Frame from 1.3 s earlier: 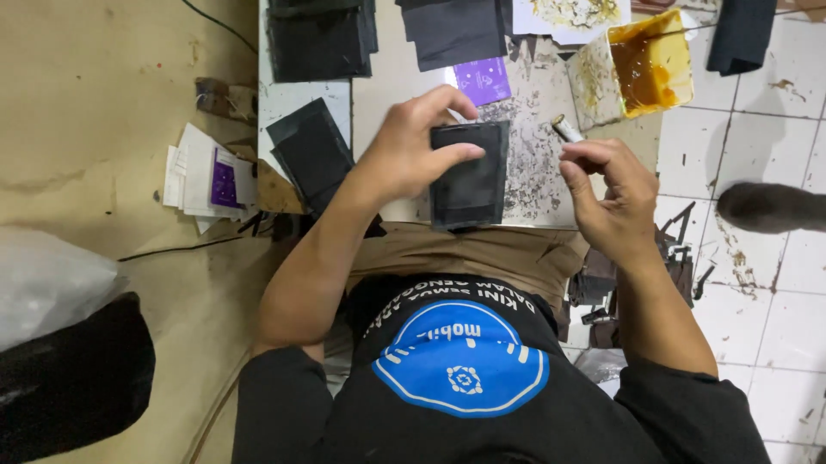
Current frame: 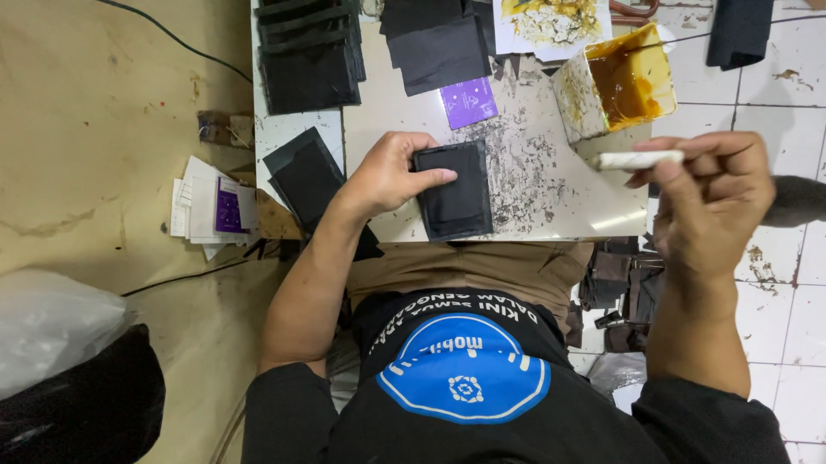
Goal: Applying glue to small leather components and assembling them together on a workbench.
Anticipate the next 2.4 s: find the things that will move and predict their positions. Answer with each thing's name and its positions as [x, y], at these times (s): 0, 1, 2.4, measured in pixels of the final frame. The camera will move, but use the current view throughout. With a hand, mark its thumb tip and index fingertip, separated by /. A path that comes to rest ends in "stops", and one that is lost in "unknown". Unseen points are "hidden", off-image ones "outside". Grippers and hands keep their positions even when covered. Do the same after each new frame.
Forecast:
white cigarette-like stick: [638, 160] [607, 62] [659, 126]
left hand: [454, 176]/[448, 171] [439, 154]/[419, 166] [448, 172]/[433, 134]
right hand: [663, 158]/[692, 152] [625, 63]/[609, 49] [682, 122]/[688, 65]

